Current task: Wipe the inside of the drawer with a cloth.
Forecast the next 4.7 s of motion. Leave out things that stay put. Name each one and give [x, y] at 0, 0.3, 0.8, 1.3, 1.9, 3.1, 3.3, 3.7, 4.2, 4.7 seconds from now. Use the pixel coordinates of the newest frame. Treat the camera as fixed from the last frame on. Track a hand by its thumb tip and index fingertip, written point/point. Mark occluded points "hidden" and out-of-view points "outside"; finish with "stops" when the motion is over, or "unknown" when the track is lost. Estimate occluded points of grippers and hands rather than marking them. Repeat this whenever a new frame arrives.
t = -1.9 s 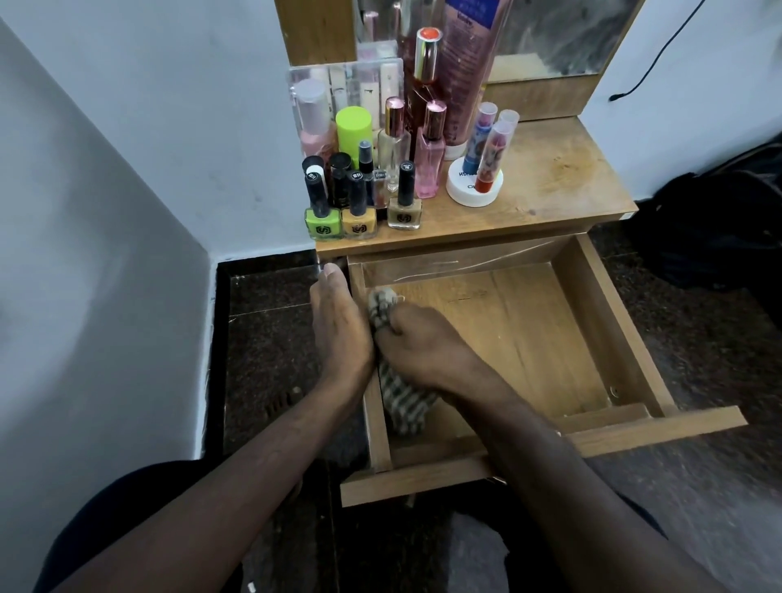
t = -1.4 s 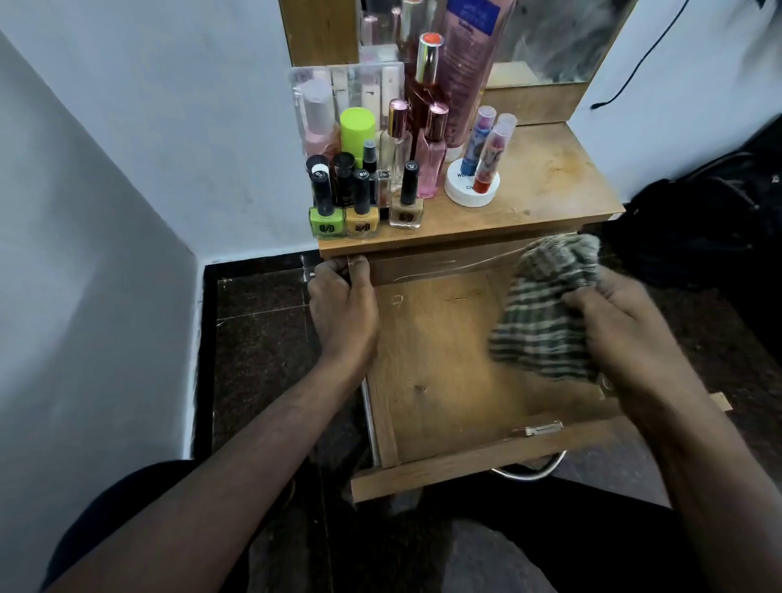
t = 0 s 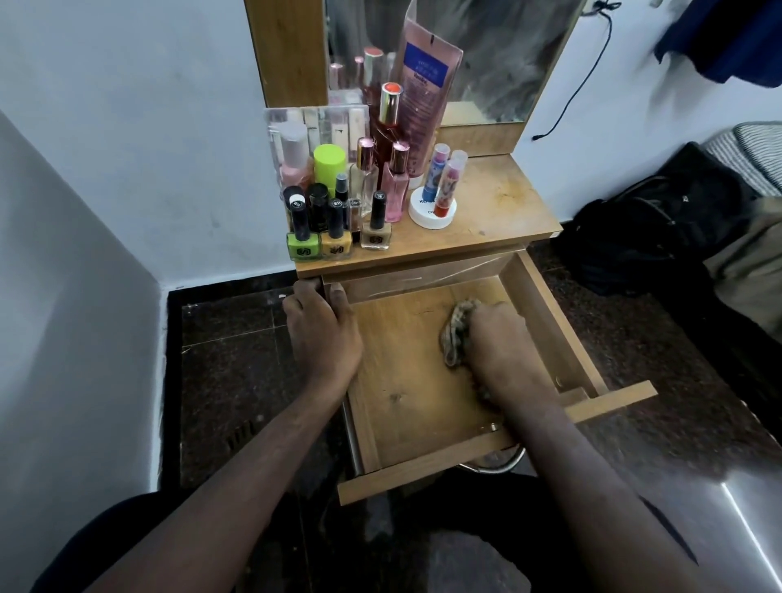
checkered cloth: [458, 333] [432, 327] [475, 316] [463, 270] [378, 298] [349, 294] [353, 300] [385, 411] [352, 289] [373, 313]
left hand: [333, 284]/[322, 286] [334, 282]/[322, 286] [348, 288]/[322, 285] [343, 296]/[325, 295] [321, 286]/[325, 301] [305, 292]/[331, 295] [302, 292]/[328, 295] [303, 289]/[331, 297] [311, 292]/[330, 292] [335, 287]/[328, 292]
right hand: [463, 337]/[470, 326] [449, 309]/[432, 311] [498, 312]/[496, 293] [440, 276]/[440, 267] [402, 291]/[406, 278] [360, 315]/[347, 304] [361, 316]/[349, 296] [410, 415]/[383, 408] [349, 303]/[344, 311] [382, 279]/[371, 290]

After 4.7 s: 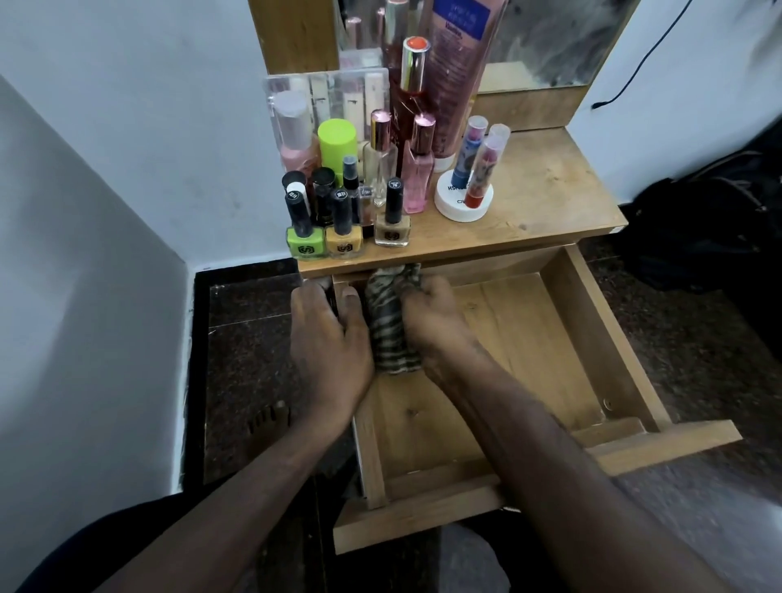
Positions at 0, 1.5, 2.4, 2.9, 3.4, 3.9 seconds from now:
checkered cloth: [389, 318] [446, 324] [416, 430] [446, 346] [572, 295] [622, 385]
left hand: [345, 288]/[338, 292] [322, 291]/[332, 291] [361, 307]/[369, 304] [467, 315]/[461, 343] [586, 255]/[582, 284] [636, 365]/[637, 382]
right hand: [399, 279]/[387, 290] [467, 292]/[477, 268] [420, 406]/[407, 410] [596, 262]/[586, 264] [673, 277]/[587, 303] [661, 282]/[586, 293]

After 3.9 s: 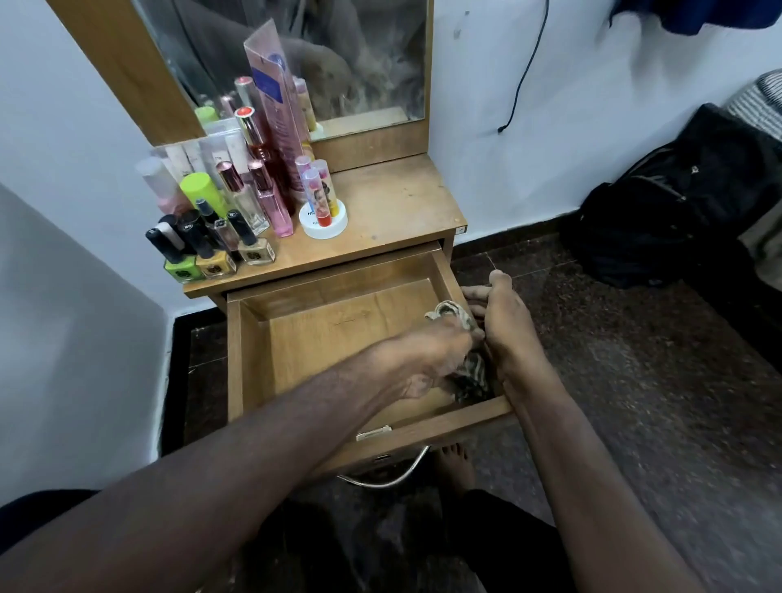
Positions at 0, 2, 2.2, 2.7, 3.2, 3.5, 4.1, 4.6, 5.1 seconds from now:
checkered cloth: [468, 361] [347, 421] [304, 437] [311, 376] [458, 376] [436, 307] [444, 312] [454, 334] [459, 325]
left hand: [476, 342]/[481, 357] [339, 404]/[293, 409] [299, 432]/[251, 429] [310, 340]/[315, 364] [466, 346]/[474, 352] [426, 253]/[422, 263] [445, 251]/[440, 268] [453, 281]/[460, 292] [475, 340]/[478, 359]
right hand: [496, 268]/[451, 287] [485, 281]/[453, 292] [490, 280]/[456, 288] [492, 277]/[459, 286] [491, 274]/[450, 290] [491, 277]/[454, 294] [501, 284]/[470, 292] [498, 274]/[455, 298] [495, 276]/[448, 296]

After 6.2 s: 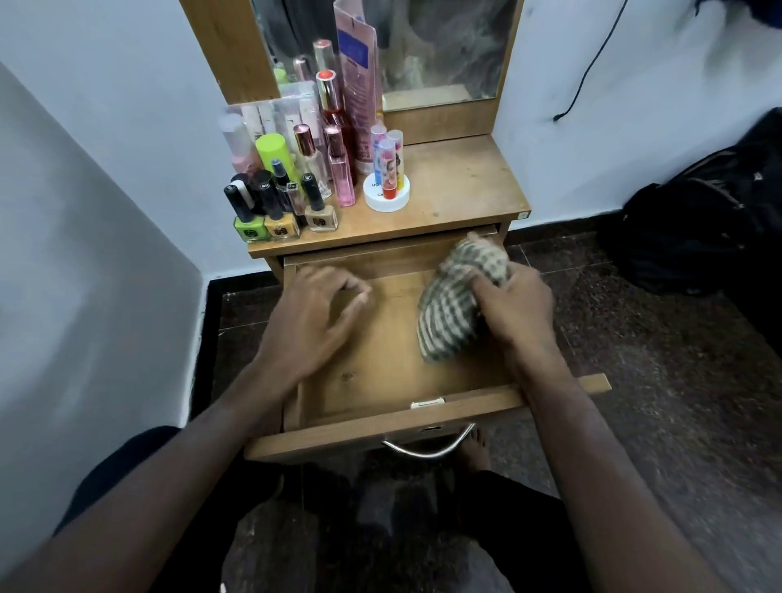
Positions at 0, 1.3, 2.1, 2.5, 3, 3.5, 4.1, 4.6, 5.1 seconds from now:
checkered cloth: [455, 300] [448, 263] [308, 343] [341, 297] [299, 356] [292, 302] [375, 278] [350, 351] [404, 306]
left hand: [365, 296]/[365, 292] [301, 280]/[288, 271] [266, 274]/[278, 270] [277, 265]/[292, 268] [268, 274]/[292, 277] [277, 268]/[291, 272] [290, 265]/[293, 268] [296, 266]/[295, 272] [298, 270]/[289, 268]
right hand: [471, 272]/[475, 276] [466, 263]/[471, 258] [312, 344]/[302, 343] [340, 299]/[330, 291] [302, 380]/[296, 389] [300, 333]/[286, 313] [396, 309]/[376, 292] [348, 382]/[325, 329] [402, 331]/[390, 286]

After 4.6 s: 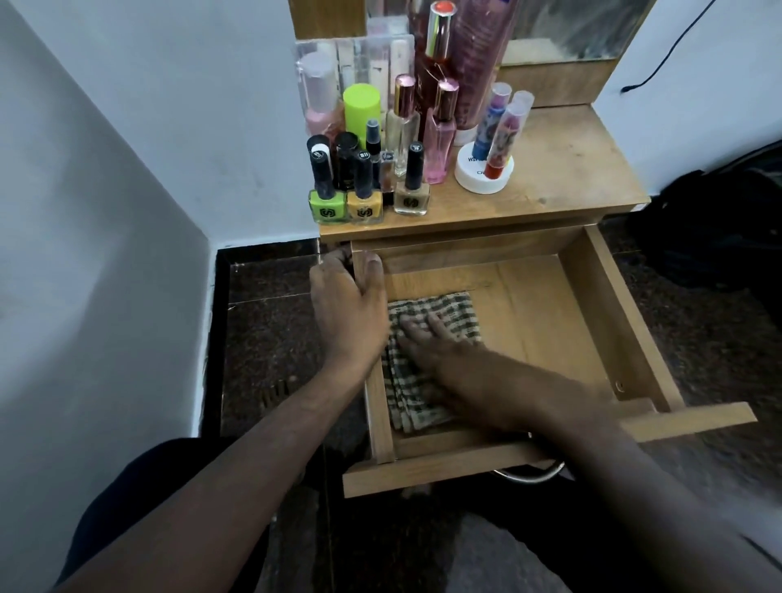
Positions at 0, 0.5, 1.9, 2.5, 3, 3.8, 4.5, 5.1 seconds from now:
checkered cloth: [428, 355] [482, 304] [423, 339] [457, 304] [541, 304] [424, 426] [594, 381] [674, 364]
right hand: [427, 390]/[397, 328] [481, 332]/[465, 279] [411, 382]/[404, 365] [468, 300]/[458, 291] [564, 314]/[550, 319] [416, 434]/[452, 467] [603, 376]/[636, 392] [612, 379]/[607, 371]

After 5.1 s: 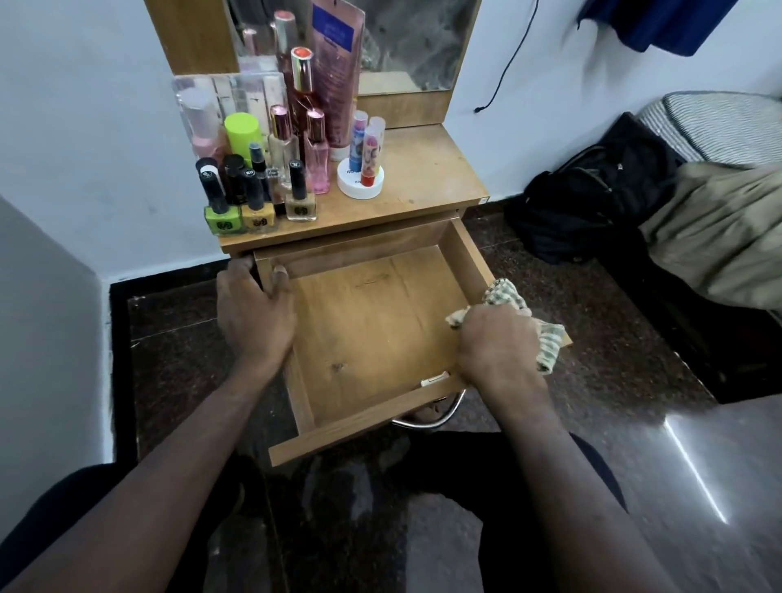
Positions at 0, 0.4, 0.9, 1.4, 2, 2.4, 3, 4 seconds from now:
checkered cloth: [519, 312] [468, 242] [274, 267] [300, 392] [417, 257] [290, 262] [408, 253] [452, 274]
left hand: [276, 266]/[251, 260] [278, 267]/[254, 263] [214, 257]/[258, 270] [218, 258]/[254, 258] [280, 275]/[269, 269] [269, 272]/[253, 255] [259, 271]/[257, 260] [259, 263]/[260, 257]
right hand: [481, 332]/[480, 327] [447, 257]/[464, 215] [274, 283]/[260, 271] [313, 411]/[317, 427] [423, 256]/[410, 251] [289, 274]/[276, 279] [416, 281]/[403, 264] [469, 241]/[449, 244]

